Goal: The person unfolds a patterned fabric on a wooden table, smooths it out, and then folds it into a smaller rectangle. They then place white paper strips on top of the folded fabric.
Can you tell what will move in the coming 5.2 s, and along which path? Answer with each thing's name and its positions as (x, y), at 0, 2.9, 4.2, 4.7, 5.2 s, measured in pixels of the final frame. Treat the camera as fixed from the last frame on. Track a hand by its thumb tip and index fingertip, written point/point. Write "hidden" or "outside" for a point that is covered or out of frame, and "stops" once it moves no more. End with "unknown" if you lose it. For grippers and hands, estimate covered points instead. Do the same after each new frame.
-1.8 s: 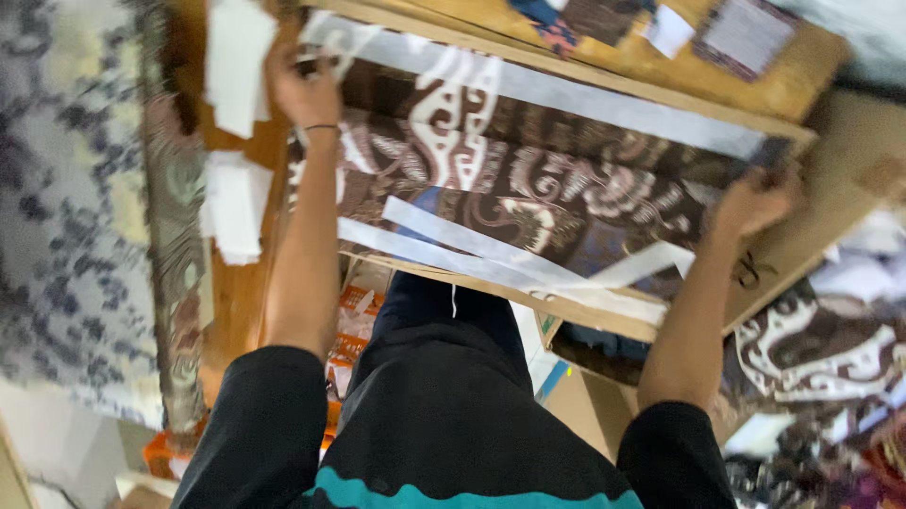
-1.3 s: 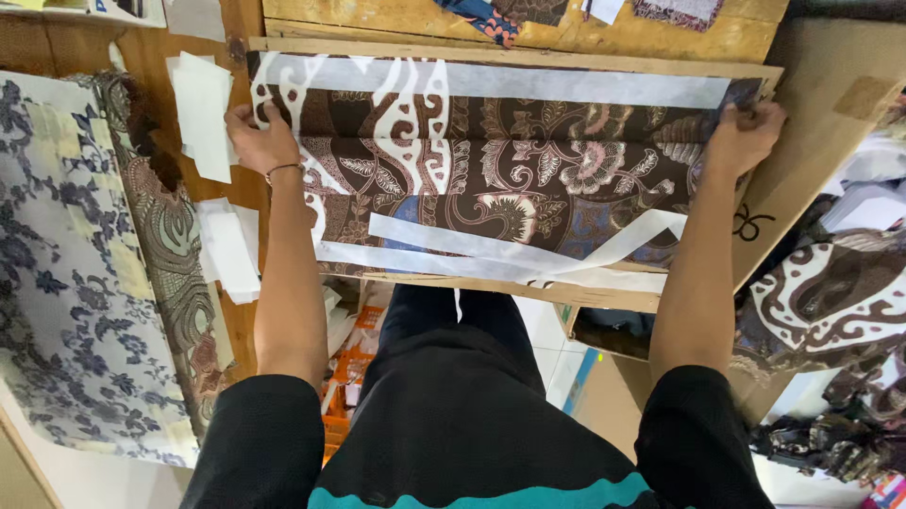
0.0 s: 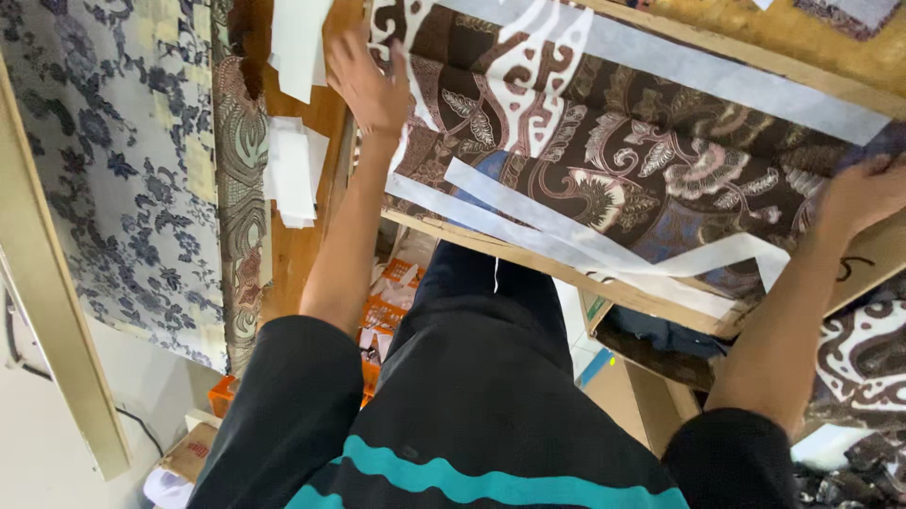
brown patterned batik fabric: (609, 163) (596, 140) (585, 129) stops
long white paper strip: (612, 252) (612, 252) (603, 190) (570, 149) (604, 52)
left hand: (396, 40)/(361, 29) (407, 42)/(388, 24) (419, 105)/(404, 83) (346, 71)/(334, 48) outside
right hand: (872, 153)/(891, 139) (782, 205)/(814, 177) (808, 287)/(807, 278) (831, 241)/(835, 240) (843, 137)/(852, 134)

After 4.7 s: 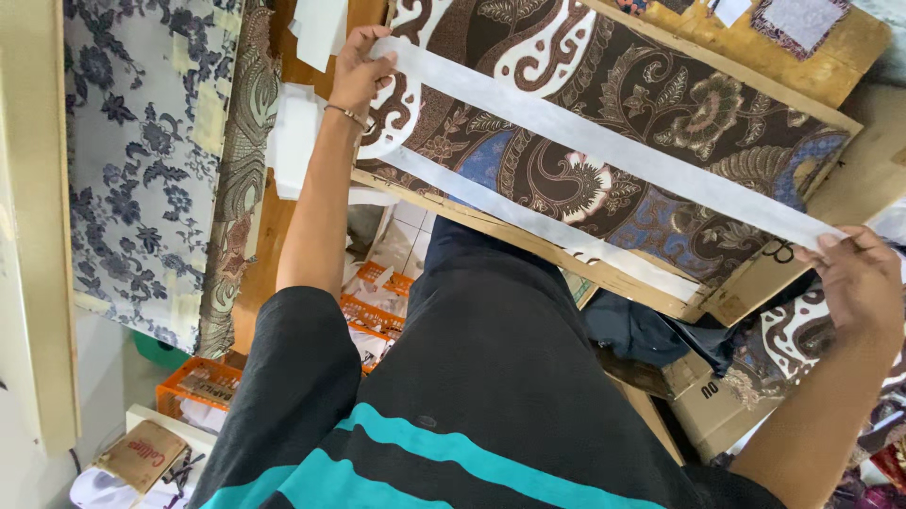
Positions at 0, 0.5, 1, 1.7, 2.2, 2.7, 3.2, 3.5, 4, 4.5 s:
long white paper strip: (602, 144) (629, 72) (632, 52) (609, 45) (620, 42) (619, 49) (637, 56) (632, 51) (623, 43) (625, 46)
left hand: (396, 58)/(387, 35) outside outside outside outside outside outside outside outside (550, 38)/outside
right hand: (824, 243)/(827, 242) (827, 157)/(834, 154) (828, 129)/(840, 122) (834, 132)/(853, 132) (855, 126)/(889, 130) (848, 139)/(885, 129) (859, 117)/(883, 116) (847, 110)/(857, 114) (791, 123)/(845, 128) (589, 85)/(612, 42)

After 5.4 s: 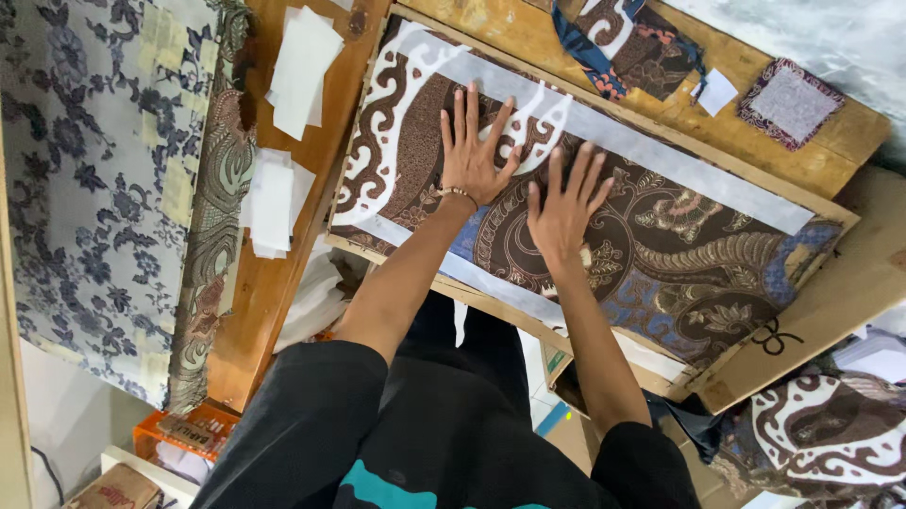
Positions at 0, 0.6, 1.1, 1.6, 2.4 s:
left hand: (518, 144)/(508, 95) (518, 145)/(505, 95) (517, 149)/(504, 98) (515, 153)/(511, 110) (525, 166)/(520, 123)
right hand: (535, 179)/(561, 145) (547, 163)/(585, 129) (520, 176)/(537, 143) (524, 161)/(554, 126) (587, 176)/(622, 144)

